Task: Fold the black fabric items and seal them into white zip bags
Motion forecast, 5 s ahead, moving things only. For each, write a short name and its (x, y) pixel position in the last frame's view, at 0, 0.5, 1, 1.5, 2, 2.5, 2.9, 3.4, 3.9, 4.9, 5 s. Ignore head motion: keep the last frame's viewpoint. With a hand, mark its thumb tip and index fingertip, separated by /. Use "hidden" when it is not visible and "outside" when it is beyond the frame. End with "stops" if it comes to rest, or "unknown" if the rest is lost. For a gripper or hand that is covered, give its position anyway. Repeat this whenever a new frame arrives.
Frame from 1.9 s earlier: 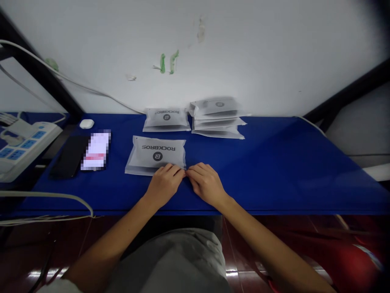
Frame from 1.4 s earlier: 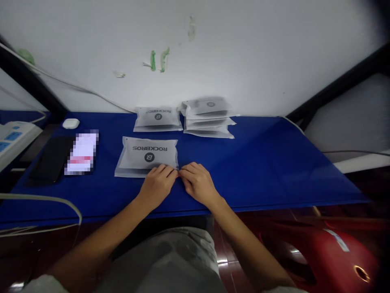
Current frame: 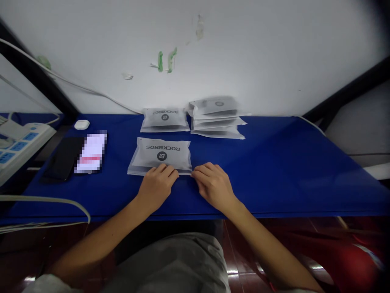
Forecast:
translucent white zip bag: (161, 156) (174, 151) (168, 157) (170, 158) (169, 157) (165, 159) (164, 162) (163, 167) (149, 163) (123, 147) (110, 142)
black fabric item: hidden hidden hidden hidden hidden hidden hidden hidden (180, 158) (177, 165) (174, 165)
left hand: (176, 174)/(175, 177) (147, 168)/(149, 169) (158, 154)/(156, 143) (158, 144)/(153, 148) (157, 146)/(158, 149) (155, 146)/(155, 153) (154, 146)/(156, 150) (155, 146)/(156, 150) (125, 137)/(129, 142) (131, 122)/(128, 117) (152, 137)/(153, 132)
right hand: (197, 174)/(192, 178) (211, 165)/(206, 169) (205, 165)/(199, 162) (185, 169)/(186, 171) (193, 163)/(190, 160) (185, 165)/(182, 156) (180, 157)/(183, 169) (179, 162)/(176, 168) (184, 164)/(193, 172) (189, 168)/(196, 174) (187, 168)/(191, 173)

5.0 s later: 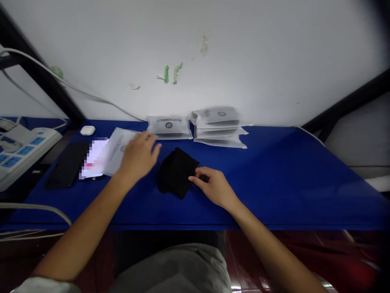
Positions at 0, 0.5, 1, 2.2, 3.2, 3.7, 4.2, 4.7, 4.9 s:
black fabric item: (177, 173) (177, 169) (174, 172) (174, 169) (182, 163) (182, 198) (180, 172) (177, 173) (177, 173)
left hand: (157, 145)/(157, 140) (177, 188)/(178, 182) (158, 180)/(158, 174) (154, 177)/(155, 164) (148, 150)/(151, 151) (150, 176)/(146, 181) (161, 176)/(161, 162) (159, 183)/(158, 174) (158, 181)/(155, 170)
right hand: (191, 176)/(195, 181) (197, 177)/(187, 173) (192, 175)/(187, 176) (200, 184)/(198, 175) (209, 154)/(207, 152) (222, 192)/(222, 185) (205, 173)/(200, 167) (200, 179)/(200, 184) (202, 173)/(202, 177)

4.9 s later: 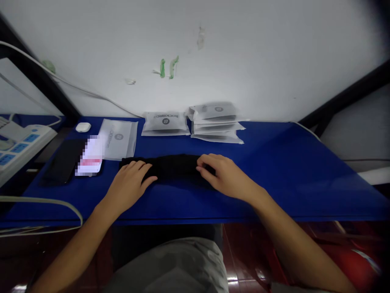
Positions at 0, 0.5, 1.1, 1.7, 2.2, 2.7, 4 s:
black fabric item: (174, 168) (176, 170) (185, 170) (180, 161) (179, 170) (174, 169) (172, 190)
left hand: (155, 177)/(153, 166) (139, 180)/(141, 177) (130, 160)/(133, 155) (145, 173)/(148, 171) (137, 164)/(141, 163) (138, 142)/(140, 138) (139, 182)/(142, 186)
right hand: (199, 168)/(199, 172) (212, 177)/(211, 179) (233, 147)/(232, 148) (198, 180)/(199, 179) (217, 162)/(215, 166) (214, 138)/(213, 139) (215, 189)/(211, 186)

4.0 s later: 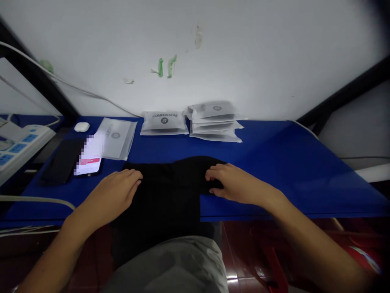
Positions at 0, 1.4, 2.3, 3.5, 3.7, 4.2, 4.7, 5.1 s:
black fabric item: (171, 189) (166, 170) (163, 178) (167, 168) (166, 174) (167, 180) (171, 173) (172, 172)
left hand: (138, 181)/(141, 184) (158, 203)/(165, 206) (160, 219)/(161, 203) (153, 212)/(156, 181) (146, 227)/(152, 197) (129, 215)/(140, 210) (152, 196)/(154, 179) (137, 194)/(149, 181)
right hand: (213, 187)/(209, 184) (208, 148)/(203, 142) (206, 151)/(202, 147) (185, 200)/(181, 181) (186, 221)/(182, 193) (204, 213)/(191, 212) (187, 195)/(183, 182) (192, 194)/(183, 183)

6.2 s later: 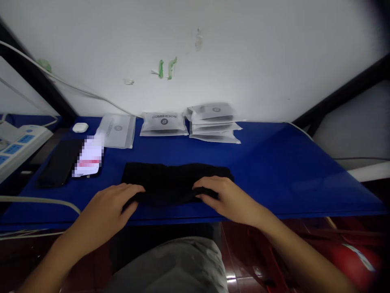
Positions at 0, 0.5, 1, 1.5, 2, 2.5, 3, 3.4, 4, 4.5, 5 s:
black fabric item: (174, 183) (173, 174) (174, 166) (163, 171) (160, 171) (168, 180) (178, 186) (179, 184) (179, 185) (181, 175) (183, 168)
left hand: (134, 197)/(144, 189) (148, 178)/(150, 165) (142, 180)/(143, 166) (142, 205)/(140, 187) (150, 222)/(145, 190) (149, 222)/(161, 204) (169, 223)/(176, 209) (162, 219)/(174, 209) (166, 219)/(172, 206) (175, 199)/(173, 185) (179, 165)/(175, 157)
right hand: (199, 193)/(191, 191) (196, 178)/(192, 170) (208, 166)/(204, 156) (187, 161)/(191, 152) (184, 155)/(185, 145) (183, 161)/(184, 146) (185, 249)/(179, 209) (194, 225)/(177, 211) (191, 223)/(183, 213) (190, 201)/(190, 188) (189, 168)/(195, 161)

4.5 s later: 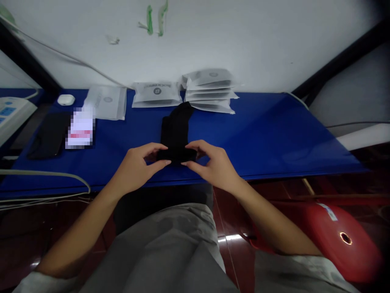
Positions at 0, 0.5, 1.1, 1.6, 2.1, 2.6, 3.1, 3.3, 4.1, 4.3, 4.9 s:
black fabric item: (175, 138) (178, 133) (177, 132) (176, 132) (175, 150) (179, 133) (179, 135) (176, 135) (189, 127) (188, 127) (185, 128)
left hand: (170, 160)/(168, 150) (174, 129)/(170, 123) (170, 155)/(176, 138) (165, 149)/(172, 146) (161, 167)/(168, 163) (174, 118)/(173, 118) (173, 122)/(172, 117) (170, 124)/(171, 125) (151, 114)/(149, 115) (138, 110)/(136, 107) (129, 114)/(125, 113)
right hand: (184, 162)/(185, 150) (183, 132)/(190, 126) (179, 158)/(178, 137) (187, 154)/(177, 141) (190, 170)/(179, 169) (188, 125)/(192, 130) (188, 121)/(191, 116) (179, 135)/(177, 128) (176, 136)/(178, 121) (180, 129)/(175, 123) (181, 131)/(182, 118)

